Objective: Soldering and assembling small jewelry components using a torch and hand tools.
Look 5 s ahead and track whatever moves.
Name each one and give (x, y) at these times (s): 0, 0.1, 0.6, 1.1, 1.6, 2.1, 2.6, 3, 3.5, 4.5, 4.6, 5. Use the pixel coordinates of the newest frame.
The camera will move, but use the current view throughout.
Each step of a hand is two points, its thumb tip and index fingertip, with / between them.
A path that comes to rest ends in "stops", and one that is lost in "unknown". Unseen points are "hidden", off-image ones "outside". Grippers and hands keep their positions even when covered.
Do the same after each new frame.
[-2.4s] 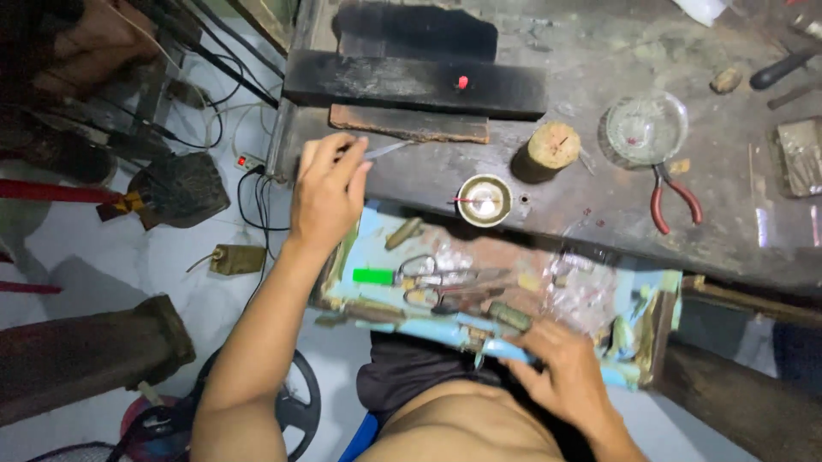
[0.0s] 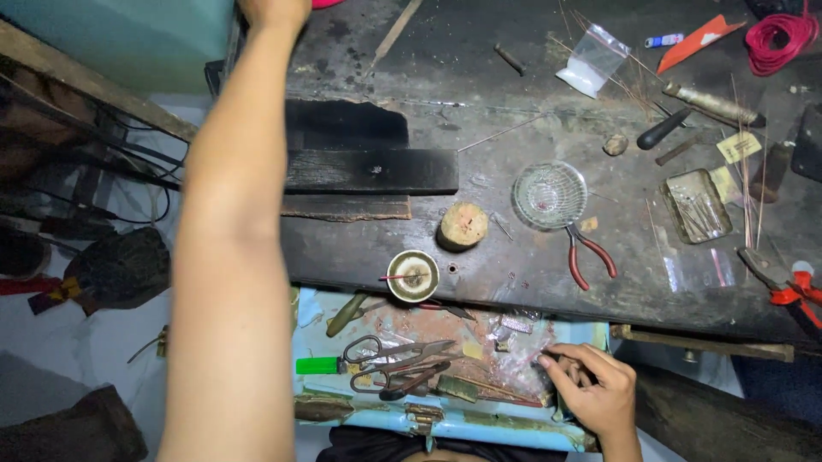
metal tweezers: hidden hidden (227, 56) (310, 160) (459, 306) (342, 261) (332, 246) stops
small reddish jewelry piece: hidden hidden hidden (347, 142) (511, 305) (523, 332) (536, 251) (544, 200) (537, 190) stops
worn dark red-handled pliers: (415, 379) (415, 379) (415, 379) (415, 379) (415, 379) (415, 379) (415, 379) (415, 379) (415, 379) (432, 365) stops
left hand: (260, 1)/(264, 4) (256, 26)/(260, 30) (204, 90)/(215, 74) (290, 174)/(299, 172) (444, 311)/(454, 313) (339, 265)/(352, 264) (308, 254)/(304, 242) (301, 254)/(296, 244) (417, 393)/(410, 382) (427, 375)/(428, 361) (433, 374)/(434, 360) (437, 371)/(439, 358)
right hand: (543, 360)/(547, 350) (544, 358)/(548, 351) (538, 361)/(545, 353) (543, 363)/(546, 349) (511, 334)/(533, 313) (531, 343)/(548, 335) outside (553, 203)/(558, 189) (533, 291)/(548, 294) (508, 309)/(521, 273) (509, 308)/(522, 283) (507, 308)/(517, 286)

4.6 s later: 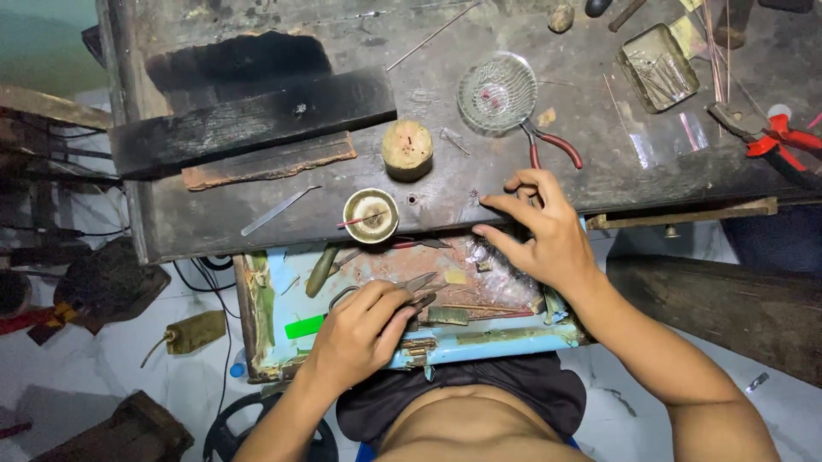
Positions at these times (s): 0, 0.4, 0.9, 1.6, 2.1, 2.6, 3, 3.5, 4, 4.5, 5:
worn dark red-handled pliers: (417, 303) (418, 300) (417, 302) (407, 314) (408, 309) (415, 300) (416, 239) (416, 249) (411, 269) (405, 272) (400, 269)
tiny metal jewelry setting: hidden hidden (485, 190) hidden hidden (470, 205) (430, 224) (423, 240) (409, 264) stops
left hand: (411, 311)/(410, 298) (415, 308)/(416, 295) (413, 315)/(414, 304) (382, 309)/(386, 297) (394, 316)/(395, 308) (409, 314)/(425, 286) (416, 244)/(418, 223) (413, 249)/(418, 231) (412, 260)/(414, 252) stops
right hand: (479, 229)/(487, 199) (477, 229)/(481, 204) (488, 198)/(489, 191) (480, 221)/(481, 197) (508, 221)/(509, 223) (477, 197)/(479, 189) (439, 231)/(470, 199) (433, 252)/(463, 225) (409, 268)/(416, 262) (408, 270)/(411, 266) (413, 262)/(414, 261)

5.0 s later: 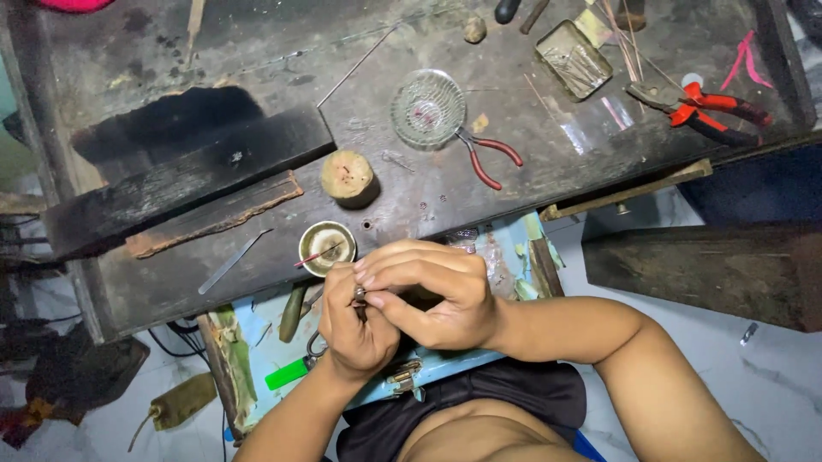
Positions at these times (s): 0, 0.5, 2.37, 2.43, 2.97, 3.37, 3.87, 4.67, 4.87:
iron scissors with loop handles: (319, 344) (319, 344) (319, 344) (319, 344) (319, 344) (360, 328) (361, 317) (348, 326) (349, 334)
worn dark red-handled pliers: (360, 298) (336, 292) hidden hidden (339, 368) (339, 368) (344, 354) (356, 339) (363, 329)
thin metal wire: hidden hidden hidden hidden hidden (449, 247) (468, 237) (480, 232) (472, 236)
tiny metal jewelry setting: (360, 291) (332, 285) hidden hidden hidden hidden hidden hidden hidden
left hand: (371, 291)/(373, 277) (350, 285)/(347, 265) (377, 339)/(386, 328) (369, 350)/(373, 339) (309, 341)/(304, 333) (336, 361)/(329, 345) (342, 342)/(334, 323) (347, 324)/(341, 324) (347, 329)/(342, 326)
right hand: (362, 289)/(363, 289) (435, 283)/(439, 283) (721, 191)/(724, 184) (688, 204)/(697, 193) (439, 292)/(436, 274) (468, 264)/(469, 246) (476, 245)/(478, 224) (484, 237)/(486, 212) (477, 241)/(479, 217)

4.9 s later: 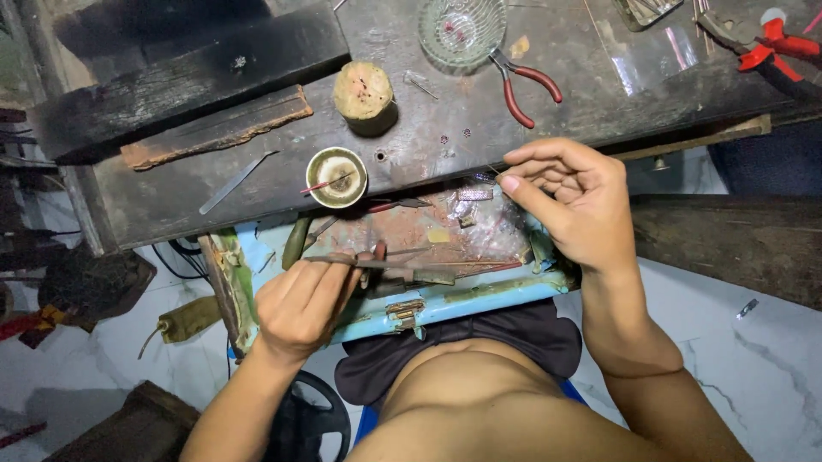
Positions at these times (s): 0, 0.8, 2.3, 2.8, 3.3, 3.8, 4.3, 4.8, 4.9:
iron scissors with loop handles: (360, 263) (332, 305) (424, 255) (427, 257) (426, 255) (427, 261) (431, 264) (406, 263) (402, 264)
worn dark red-handled pliers: (372, 262) (355, 252) (327, 251) stops
thin metal wire: (500, 173) (489, 182) (452, 190) (451, 192) (451, 191) (450, 193) (459, 202) (510, 147) (514, 149)
left hand: (356, 260)/(350, 256) (316, 269)/(317, 266) (411, 297)/(414, 294) (410, 294)/(409, 298) (409, 293)/(404, 300) (410, 297)/(406, 307) (407, 298)/(412, 305) (397, 296)/(388, 308) (396, 296)/(393, 304)
right hand: (504, 179)/(510, 153) (503, 195)/(507, 169) (495, 213)/(491, 193) (493, 214)/(488, 193) (493, 213)/(490, 193) (499, 195)/(466, 197) (484, 206)/(454, 206) (517, 162)/(502, 151) (527, 162)/(506, 145)

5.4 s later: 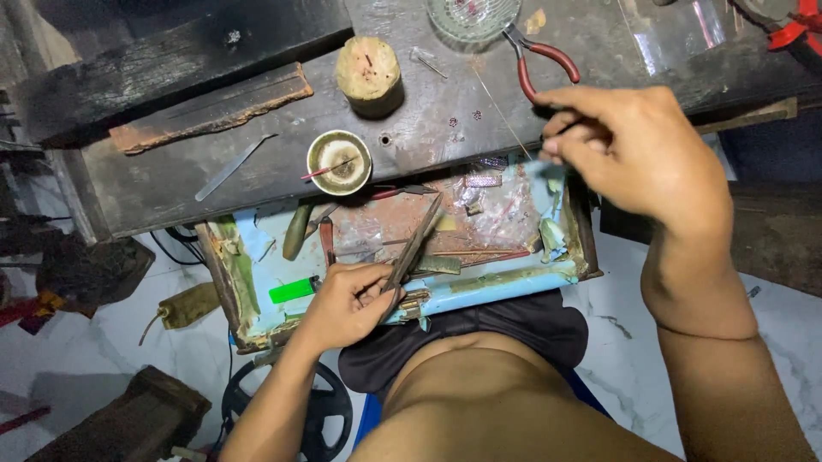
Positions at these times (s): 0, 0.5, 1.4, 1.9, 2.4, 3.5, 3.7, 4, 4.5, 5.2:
iron scissors with loop handles: (407, 254) (404, 250) (311, 243) (311, 243) (309, 243) (361, 273) stops
worn dark red-handled pliers: (327, 240) (327, 240) hidden hidden hidden hidden (313, 244) (296, 244) (377, 284) (280, 158)
thin metal wire: (510, 128) (510, 126) (522, 145) (550, 219) hidden (535, 178) (542, 171) (535, 158) (516, 145) (516, 167)
left hand: (395, 289)/(384, 302) (392, 283)/(384, 294) (378, 274)/(376, 256) (394, 249)/(387, 246) (300, 268)/(295, 264) (341, 263)/(345, 246) (284, 280)/(327, 255) (271, 274)/(313, 256) (364, 276)/(386, 268) (322, 183)/(324, 156)
right hand: (569, 135)/(533, 100) (583, 60)/(585, 36) (550, 181)/(547, 164) (565, 211)/(557, 202) (597, 184)/(599, 171) (572, 163)/(584, 154) (581, 157)/(593, 153) (591, 147)/(604, 144) (579, 127)/(592, 122) (574, 149)/(583, 144)

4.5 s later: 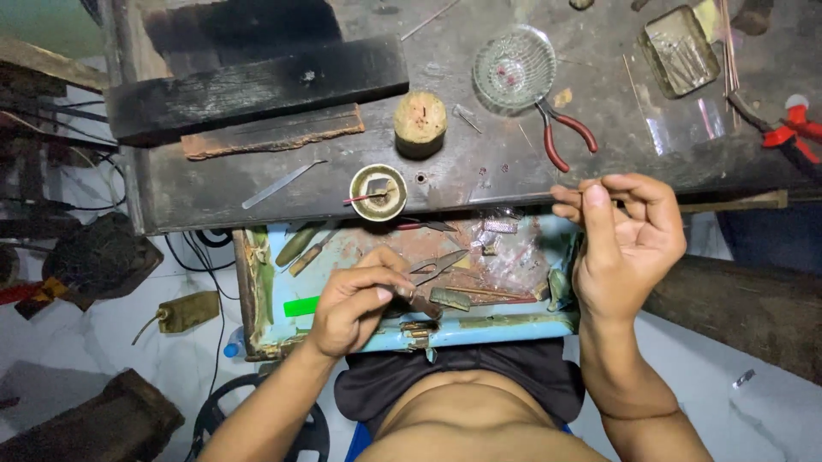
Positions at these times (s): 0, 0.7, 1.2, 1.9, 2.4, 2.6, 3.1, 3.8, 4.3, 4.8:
worn dark red-handled pliers: (408, 298) (340, 178) (254, 171) (56, 215) (374, 215) (386, 208) (375, 200) (421, 214) (436, 214) (436, 218)
thin metal wire: (542, 194) (539, 213) (544, 213) (511, 209) (497, 200) (501, 205) (469, 207) (484, 191) (492, 206) (503, 227)
left hand: (389, 293)/(410, 289) (364, 205)/(372, 182) (285, 157)/(283, 165) (82, 201)/outside (414, 224)/(395, 198) (426, 208)/(406, 192) (414, 199)/(394, 173) (437, 219)/(444, 199) (445, 221)/(450, 197) (444, 224)/(448, 201)
right hand: (596, 186)/(608, 184) (589, 205)/(598, 202) (595, 207)/(605, 204) (568, 196)/(576, 193) (556, 191)/(566, 187) (557, 199)/(574, 192) (431, 210)/(442, 203) (472, 193)/(485, 196) (468, 206)/(479, 210) (463, 220)/(478, 222)

